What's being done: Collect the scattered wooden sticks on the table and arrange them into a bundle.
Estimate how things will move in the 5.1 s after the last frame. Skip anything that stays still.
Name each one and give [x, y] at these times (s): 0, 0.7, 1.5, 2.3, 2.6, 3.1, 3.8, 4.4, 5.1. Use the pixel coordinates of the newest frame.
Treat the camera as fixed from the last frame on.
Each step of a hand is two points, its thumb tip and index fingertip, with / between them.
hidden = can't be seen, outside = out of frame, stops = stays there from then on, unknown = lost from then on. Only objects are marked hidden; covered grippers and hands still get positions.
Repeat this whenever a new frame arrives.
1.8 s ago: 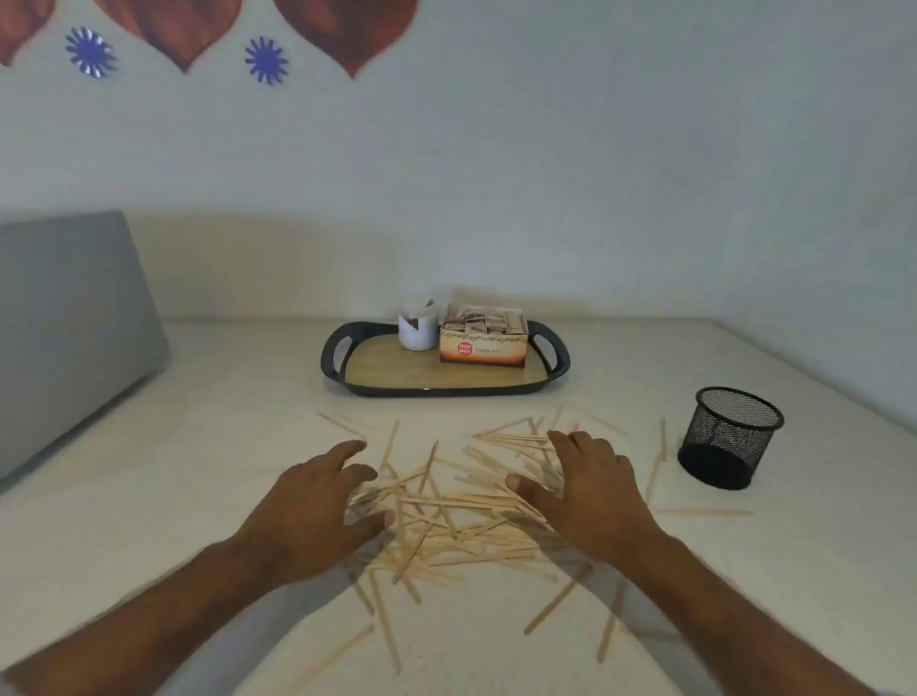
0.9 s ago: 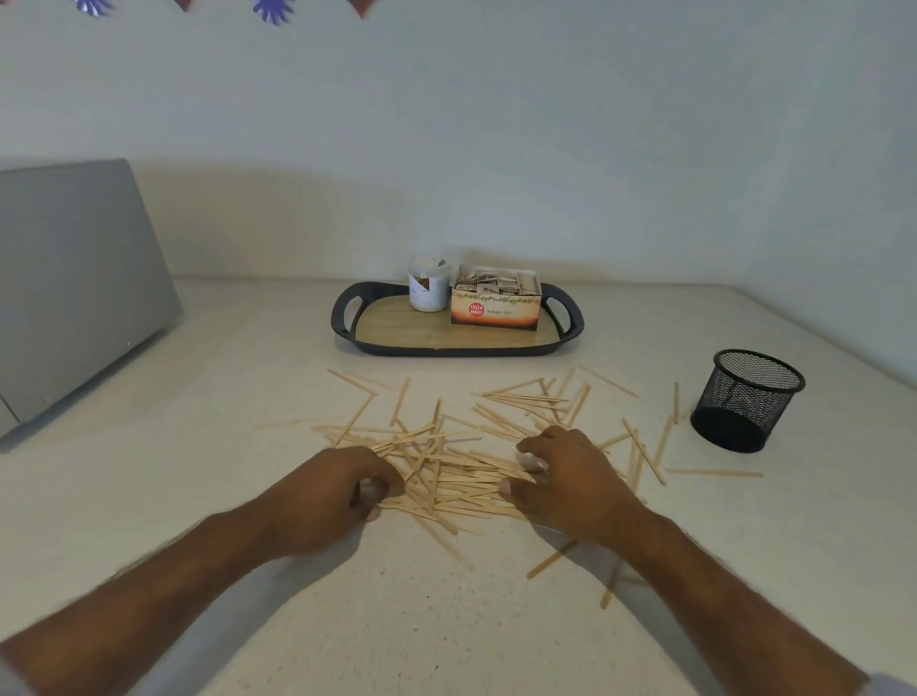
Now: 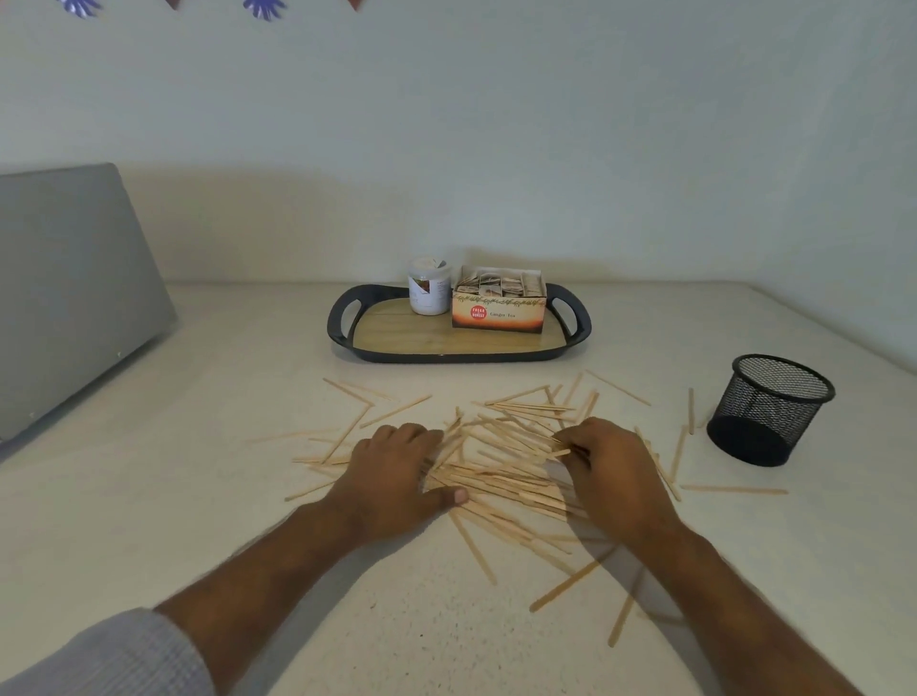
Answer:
bundle of wooden sticks: [494, 466] [519, 452] [512, 430] [495, 354] [487, 356] [470, 375] [432, 361] [434, 319] [491, 399]
left hand: [466, 488]/[445, 431] [494, 477]/[480, 441] [450, 440]/[448, 441] [536, 338]/[508, 351] [511, 327]/[511, 372] [468, 321]/[490, 370] [418, 292]/[433, 340] [422, 252]/[445, 307] [520, 353]/[504, 327]
right hand: [568, 448]/[549, 434] [581, 431]/[567, 444] [589, 423]/[575, 426] [521, 380]/[501, 367] [503, 390]/[483, 376] [496, 397]/[494, 383] [538, 391]/[521, 395] [552, 398]/[516, 407] [531, 413]/[501, 405]

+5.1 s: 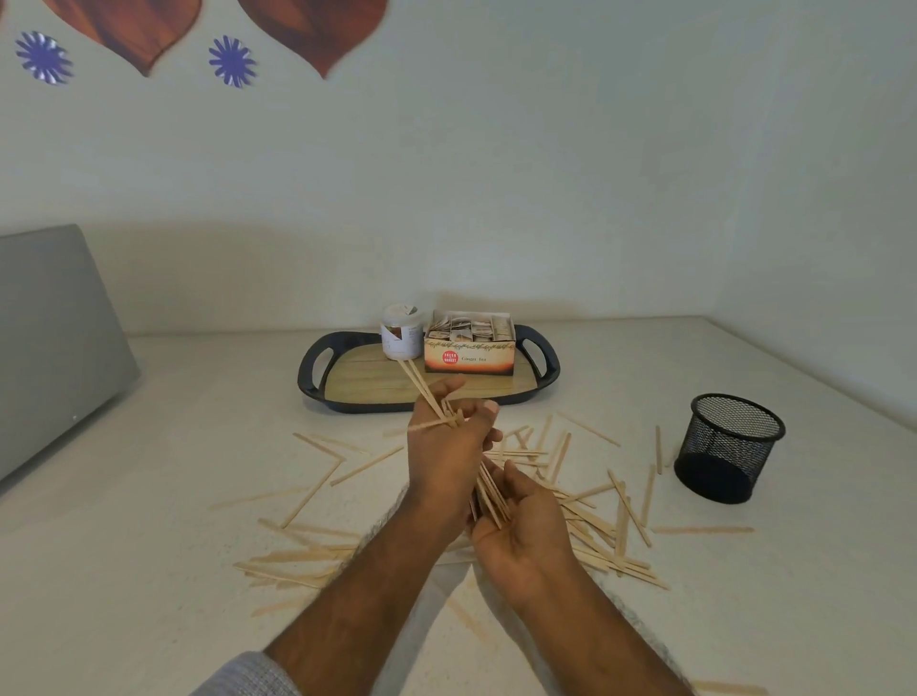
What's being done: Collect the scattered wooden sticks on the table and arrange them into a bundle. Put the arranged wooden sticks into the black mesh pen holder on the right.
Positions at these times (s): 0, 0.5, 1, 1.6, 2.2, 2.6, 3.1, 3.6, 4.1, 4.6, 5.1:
bundle of wooden sticks: [461, 452] [463, 478] [464, 477] [457, 469] [510, 495] [539, 487] [695, 393] [759, 420] [737, 439] [728, 456] [728, 456]
left hand: [487, 406]/[470, 381] [412, 359]/[434, 409] [403, 396]/[435, 403] [402, 404]/[437, 441] [495, 467]/[489, 508] [528, 464]/[521, 491] [506, 484]/[505, 491] [398, 521]/[378, 501] [397, 536]/[367, 493] [434, 530]/[424, 492] [458, 540]/[497, 519]
right hand: [501, 464]/[471, 458] [475, 468]/[446, 481] [468, 456]/[450, 454] [471, 483]/[466, 470] [508, 501]/[503, 483] [559, 478]/[552, 470] [706, 380]/[704, 380] [751, 399]/[745, 399] [760, 410]/[750, 413] [700, 382]/[693, 392] [555, 536]/[553, 528]

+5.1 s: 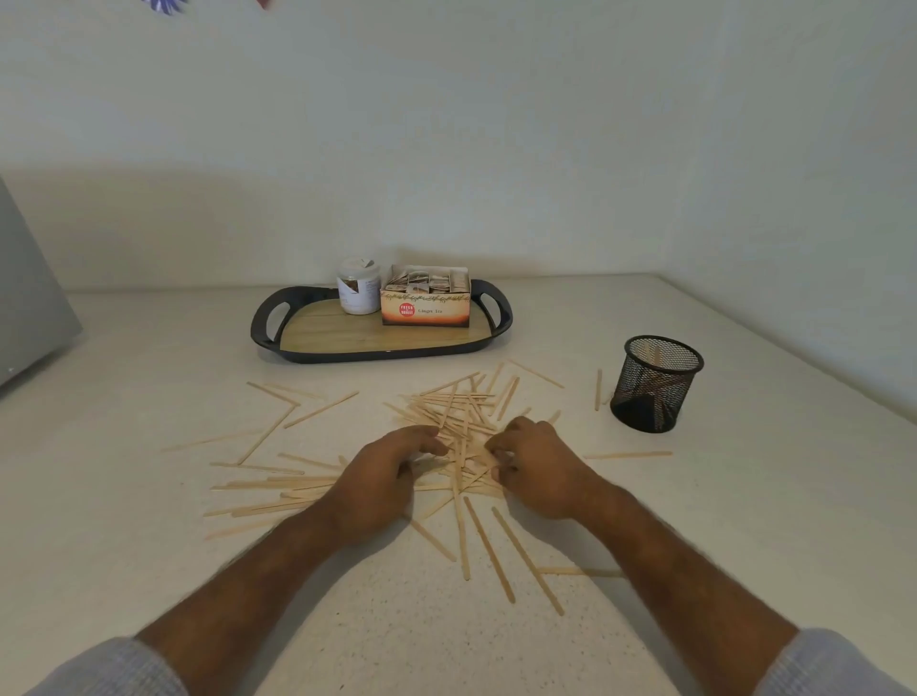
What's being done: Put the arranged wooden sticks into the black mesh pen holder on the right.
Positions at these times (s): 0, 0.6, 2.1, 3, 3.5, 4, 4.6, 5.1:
bundle of wooden sticks: [464, 448] [471, 450] [438, 393] [322, 405] [334, 418] [369, 444] [407, 393] [423, 355]
left hand: [405, 470]/[442, 450] [467, 495]/[448, 437] [414, 393]/[416, 404] [318, 409]/[308, 434] [316, 424]/[308, 445] [358, 484]/[348, 427] [340, 410]/[342, 424] [392, 337]/[401, 370]
right hand: [495, 464]/[495, 458] [493, 462]/[505, 426] [521, 415]/[520, 411] [369, 498]/[403, 451] [371, 482]/[403, 455] [431, 453]/[426, 459] [476, 406]/[474, 423] [459, 386]/[450, 383]

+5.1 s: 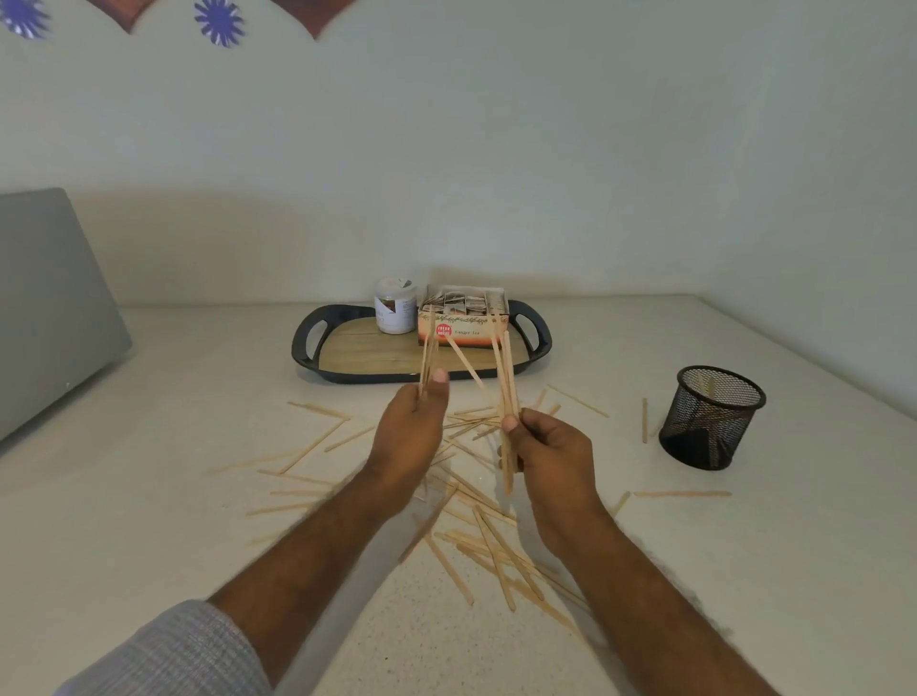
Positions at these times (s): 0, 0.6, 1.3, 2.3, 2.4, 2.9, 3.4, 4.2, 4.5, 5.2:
bundle of wooden sticks: [473, 385] [443, 395] [488, 437] [463, 451] [453, 460] [451, 472] [469, 464] [606, 403] [739, 342] [713, 400]
left hand: [441, 366]/[448, 398] [443, 373]/[463, 384] [492, 368]/[502, 371] [365, 348]/[374, 362] [397, 372]/[419, 391] [446, 433]/[454, 436] [450, 442]/[450, 468] [475, 467]/[463, 459] [503, 501]/[470, 453] [499, 507]/[472, 456]
right hand: [509, 417]/[499, 414] [491, 424]/[487, 424] [510, 438]/[472, 432] [481, 457]/[478, 445] [470, 463]/[467, 453] [464, 472]/[462, 461] [476, 473]/[471, 444] [619, 389]/[619, 389] [741, 323]/[746, 323] [700, 358]/[708, 379]

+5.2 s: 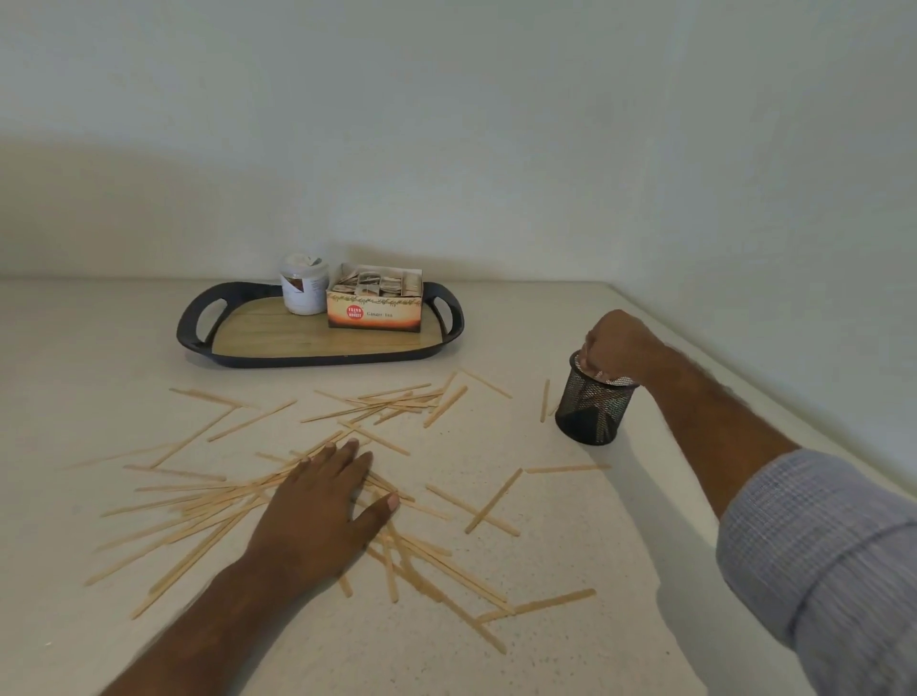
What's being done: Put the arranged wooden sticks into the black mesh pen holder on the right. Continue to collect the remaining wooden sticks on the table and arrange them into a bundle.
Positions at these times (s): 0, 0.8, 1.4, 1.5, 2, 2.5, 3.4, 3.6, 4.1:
bundle of wooden sticks: hidden [381, 502] [392, 497] [385, 491] [331, 469] [370, 473] [402, 519] [409, 510] [406, 499]
left hand: [390, 491]/[370, 440] [403, 494]/[385, 444] [420, 531]/[401, 435] [393, 484]/[376, 409] [263, 400]/[232, 381] [350, 441]/[326, 407] [396, 589]/[370, 471] [396, 559]/[382, 475] [363, 509]/[374, 465]
right hand: [590, 341]/[596, 361] [559, 367]/[592, 376] [452, 411]/[471, 376] [441, 407]/[461, 373] [359, 467]/[367, 411] [459, 391]/[504, 372] [439, 462]/[432, 452] [448, 463]/[445, 445] [423, 518]/[460, 492]

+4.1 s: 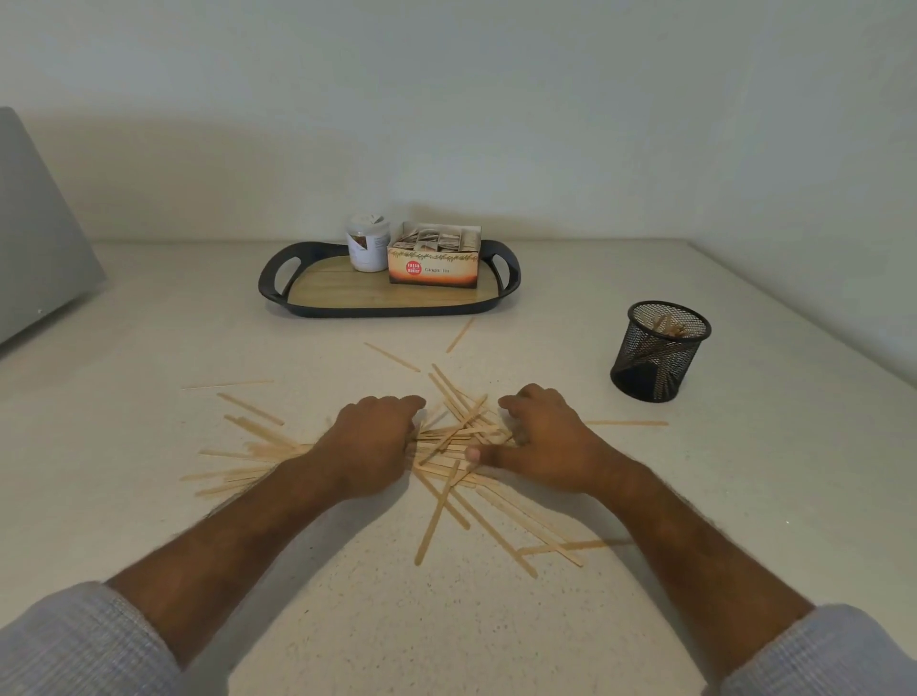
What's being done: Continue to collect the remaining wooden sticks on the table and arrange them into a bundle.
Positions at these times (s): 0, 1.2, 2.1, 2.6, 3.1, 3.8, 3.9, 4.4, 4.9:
bundle of wooden sticks: [453, 438] [424, 413] [449, 329] [428, 329] [410, 346] [440, 337] [423, 338] [372, 343] [454, 374]
left hand: [413, 444]/[425, 406] [386, 400]/[388, 409] [466, 323]/[462, 342] [436, 304]/[456, 337] [409, 292]/[425, 329] [463, 312]/[472, 349] [442, 305]/[457, 343] [383, 296]/[375, 340] [467, 314]/[488, 335]
right hand: [466, 452]/[505, 435] [476, 423]/[472, 419] [467, 347]/[451, 353] [453, 354]/[440, 344] [486, 340]/[483, 331] [485, 326]/[474, 322] [464, 346]/[456, 344] [464, 351]/[455, 365] [485, 366]/[453, 364]

